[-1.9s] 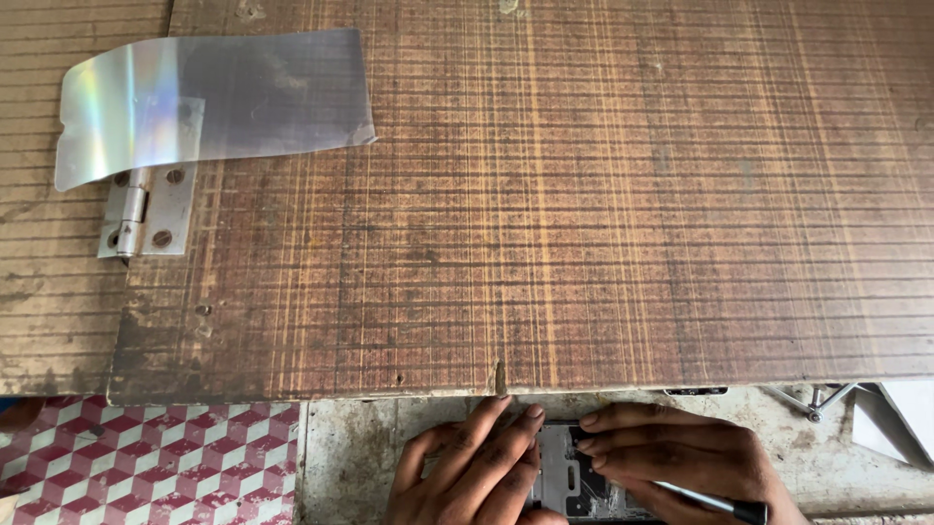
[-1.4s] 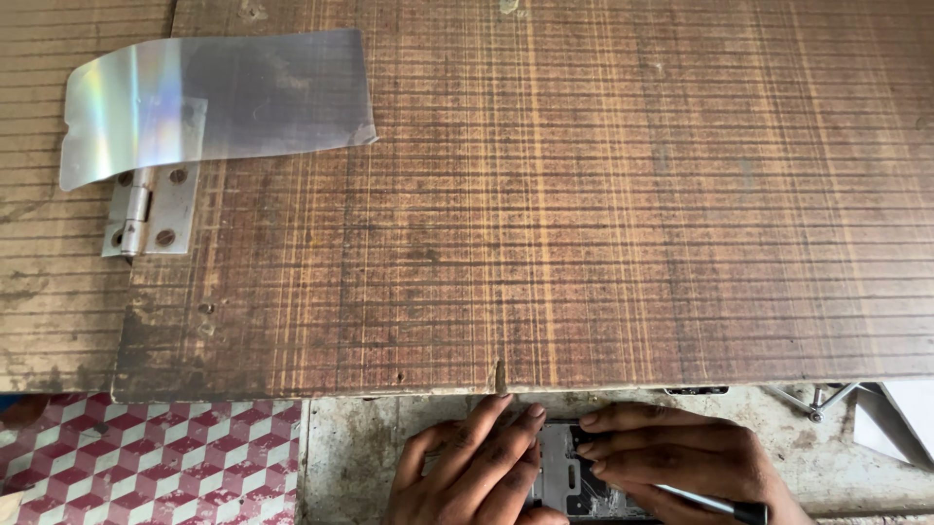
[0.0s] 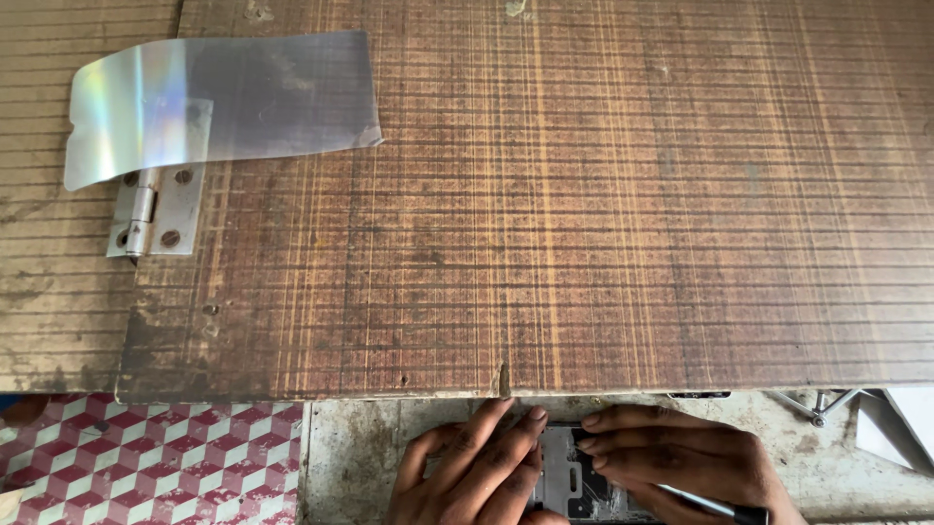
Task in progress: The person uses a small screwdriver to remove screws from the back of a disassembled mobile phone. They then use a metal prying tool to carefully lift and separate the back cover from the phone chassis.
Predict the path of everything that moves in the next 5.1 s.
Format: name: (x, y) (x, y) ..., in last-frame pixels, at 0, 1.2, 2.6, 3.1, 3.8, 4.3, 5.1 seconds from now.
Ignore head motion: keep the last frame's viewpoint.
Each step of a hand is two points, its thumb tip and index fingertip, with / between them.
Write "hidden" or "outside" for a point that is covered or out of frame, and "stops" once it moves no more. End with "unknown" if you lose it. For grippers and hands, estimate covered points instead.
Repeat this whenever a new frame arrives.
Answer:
left hand: (561, 516)/(518, 472) (564, 523)/(520, 473) (565, 521)/(518, 476) (567, 524)/(519, 480) (567, 522)/(519, 476) (568, 523)/(520, 477) (536, 471)/(527, 470)

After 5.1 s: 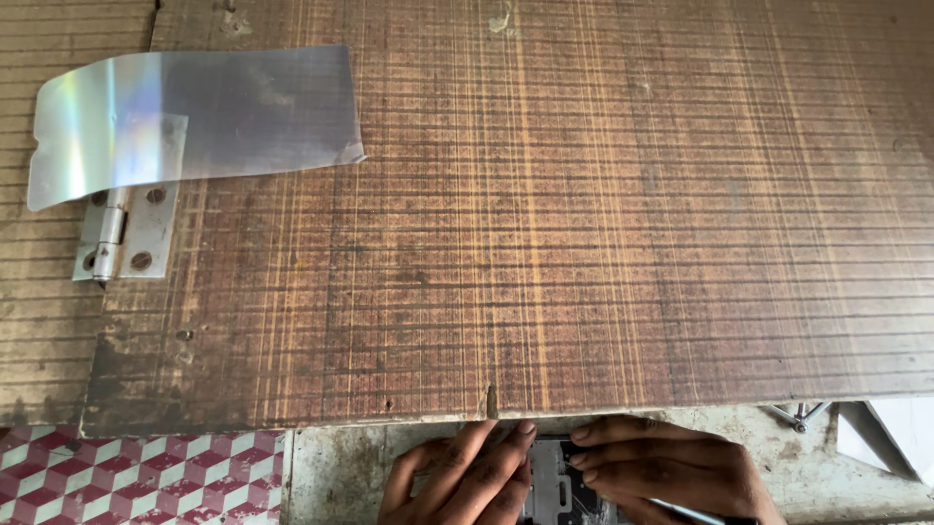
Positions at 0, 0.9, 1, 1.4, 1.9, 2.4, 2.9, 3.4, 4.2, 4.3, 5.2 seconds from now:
small metal screwdriver with black cap: (689, 513) (663, 519) (663, 521) (667, 519) (668, 522) (732, 485) (694, 416) (650, 399) (509, 524) outside (467, 520)
left hand: (525, 482)/(515, 482) (521, 494)/(516, 485) (519, 491)/(518, 476) (519, 491)/(516, 481) (522, 492)/(517, 487) (553, 520)/(507, 470) (513, 453)/(478, 382) (439, 509)/(419, 478) (557, 511)/(549, 495) (534, 513)/(531, 493) (496, 513)/(485, 499)
right hand: (595, 498)/(594, 481) (594, 505)/(597, 492) (594, 506)/(597, 492) (591, 507)/(595, 494) (599, 517)/(599, 499) (704, 511)/(648, 440) (750, 423)/(616, 375) (689, 371)/(592, 368) outside/(488, 486) outside/(483, 490) (518, 517)/(544, 504)

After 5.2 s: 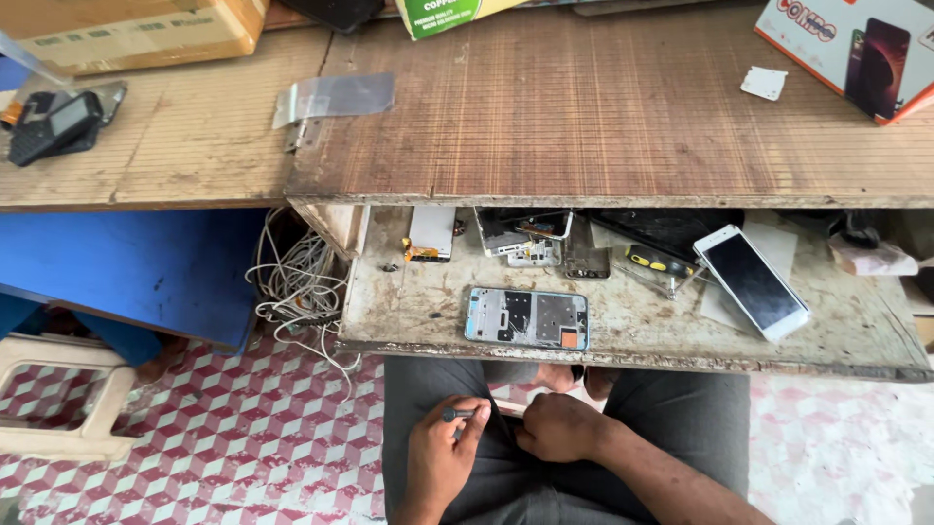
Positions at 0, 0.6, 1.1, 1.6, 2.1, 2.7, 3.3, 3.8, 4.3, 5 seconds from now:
small metal screwdriver with black cap: (467, 413) (490, 414) (473, 402) (490, 409) (463, 438) (447, 430) (446, 433) (477, 464) (479, 466) (502, 471)
left hand: (488, 407)/(483, 404) (505, 413)/(499, 410) (490, 403)/(483, 405) (506, 404)/(506, 398) (491, 422)/(491, 404) (491, 404)/(488, 388) (483, 406)/(484, 382) (506, 439)/(498, 402) (516, 448)/(499, 401) (522, 469)/(516, 430)
right hand: (514, 439)/(539, 439) (509, 432)/(528, 431) (498, 442)/(524, 443) (530, 458)/(531, 433) (534, 482)/(530, 471) (505, 474)/(497, 447) (487, 448)/(490, 432) (486, 455)/(489, 422) (481, 452)/(479, 431) (507, 460)/(504, 433)

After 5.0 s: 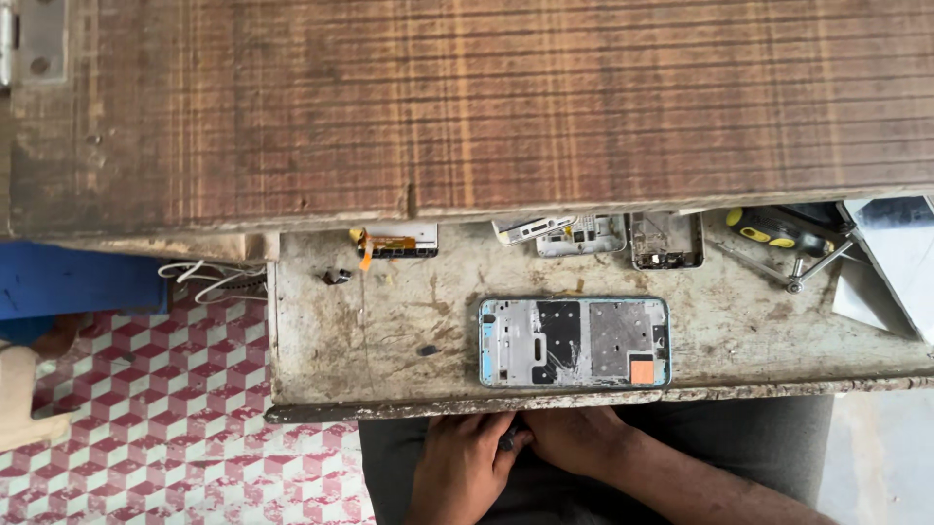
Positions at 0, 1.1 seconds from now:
small metal screwdriver with black cap: (508, 442) (521, 463)
left hand: (531, 437)/(519, 391) (535, 466)/(534, 418)
right hand: (513, 431)/(505, 397) (518, 466)/(540, 456)

